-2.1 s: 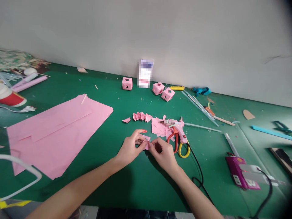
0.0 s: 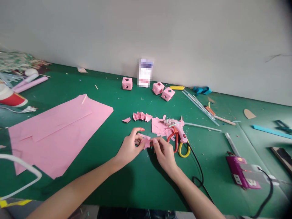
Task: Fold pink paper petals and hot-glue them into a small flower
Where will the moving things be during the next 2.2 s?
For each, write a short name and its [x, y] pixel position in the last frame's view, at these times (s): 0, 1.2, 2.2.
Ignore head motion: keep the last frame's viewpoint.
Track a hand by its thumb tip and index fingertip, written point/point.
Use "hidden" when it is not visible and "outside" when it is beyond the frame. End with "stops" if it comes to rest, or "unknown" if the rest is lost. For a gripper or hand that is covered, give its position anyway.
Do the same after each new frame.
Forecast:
left hand: [146, 140]/[145, 131] [145, 139]/[143, 133] [145, 141]/[143, 138]
right hand: [153, 140]/[150, 144] [146, 143]/[146, 141] [147, 142]/[147, 143]

